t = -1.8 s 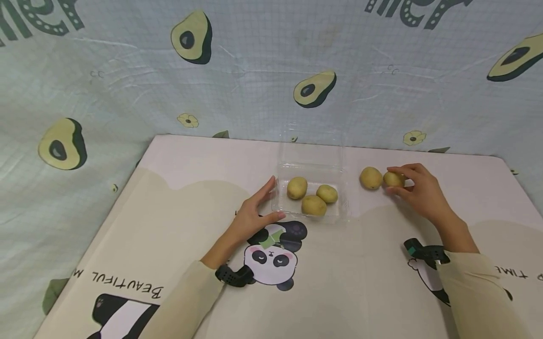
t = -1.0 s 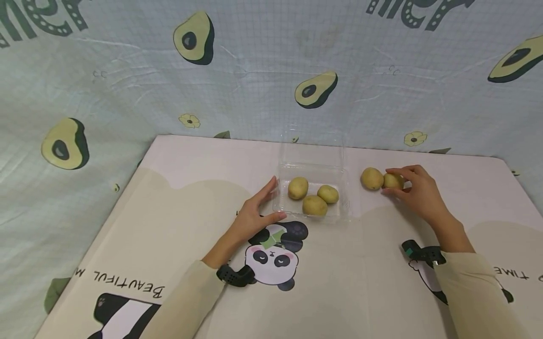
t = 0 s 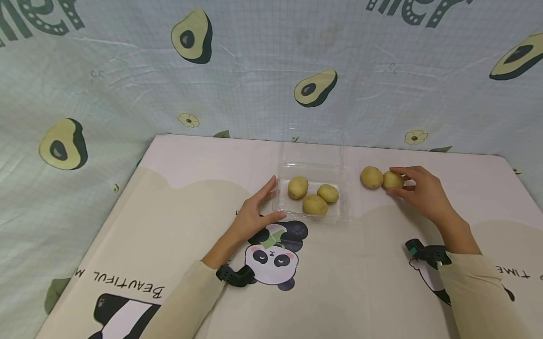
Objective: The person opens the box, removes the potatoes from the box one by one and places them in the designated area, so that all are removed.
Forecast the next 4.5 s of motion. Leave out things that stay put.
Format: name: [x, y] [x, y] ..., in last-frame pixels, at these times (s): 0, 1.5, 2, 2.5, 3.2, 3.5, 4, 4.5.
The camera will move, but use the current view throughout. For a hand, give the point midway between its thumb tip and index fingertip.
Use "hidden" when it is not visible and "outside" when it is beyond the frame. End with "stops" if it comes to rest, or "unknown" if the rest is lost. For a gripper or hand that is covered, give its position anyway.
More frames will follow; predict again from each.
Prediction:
right hand: [388, 182] [379, 173] [360, 175] [329, 190] [310, 199] [309, 201] [305, 201] [300, 203]

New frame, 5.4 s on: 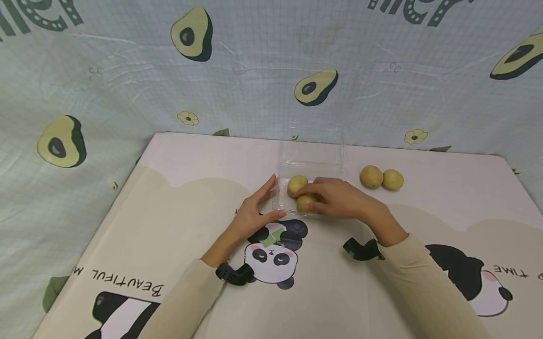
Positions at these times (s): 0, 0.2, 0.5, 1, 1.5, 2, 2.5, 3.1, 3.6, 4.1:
large yellow potato: [309, 202] [309, 202] [310, 198] [313, 190] [323, 182] [337, 175] [353, 173] [374, 175] [391, 174] [402, 176]
right hand: [296, 203] [296, 202] [298, 199] [303, 192] [312, 186] [327, 180] [344, 177] [365, 177] [381, 176] [393, 177]

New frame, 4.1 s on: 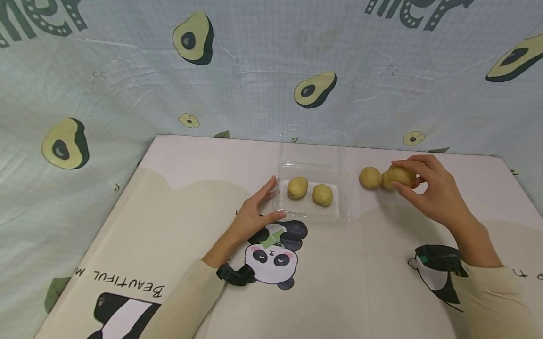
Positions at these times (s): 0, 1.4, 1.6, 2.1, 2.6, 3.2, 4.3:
large yellow potato: [400, 177] [422, 178] [421, 179] [416, 184] stops
right hand: [391, 177] [412, 178] [411, 179] [406, 183] stops

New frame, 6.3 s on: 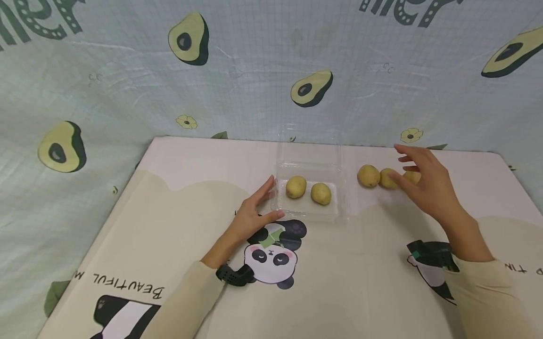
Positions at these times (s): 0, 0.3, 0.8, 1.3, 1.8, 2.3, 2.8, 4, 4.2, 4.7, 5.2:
right hand: [388, 163] [366, 168] [336, 180] [319, 188] [316, 192] [314, 192] [313, 194] [307, 203] stops

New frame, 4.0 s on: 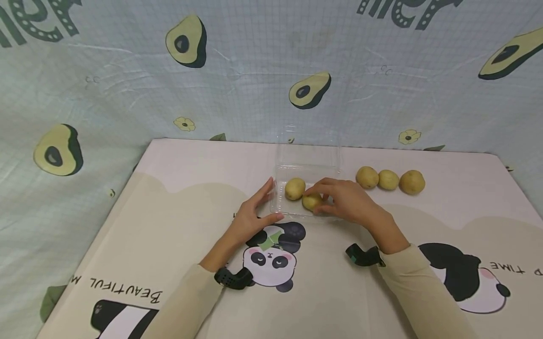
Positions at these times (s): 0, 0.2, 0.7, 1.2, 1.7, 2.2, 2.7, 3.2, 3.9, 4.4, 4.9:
small oval yellow potato: [312, 201] [312, 201] [313, 202] [315, 201] [317, 202] [319, 197] [327, 190] [340, 185] [367, 185] [374, 194] [377, 202]
right hand: [306, 205] [305, 205] [306, 204] [308, 204] [307, 206] [309, 201] [317, 194] [330, 188] [358, 187] [366, 195] [367, 203]

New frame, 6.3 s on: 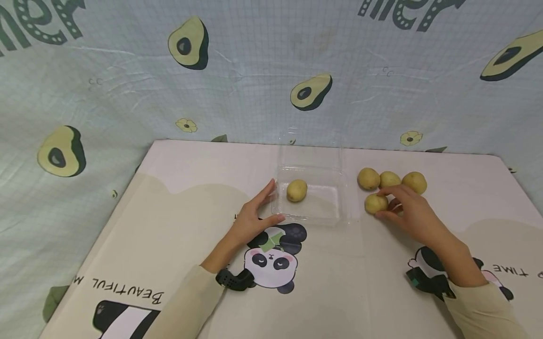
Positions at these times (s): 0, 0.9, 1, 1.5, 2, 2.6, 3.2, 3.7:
right hand: [374, 206] [373, 204] [373, 203] [374, 202] [376, 203] [379, 196] [357, 185] [326, 184]

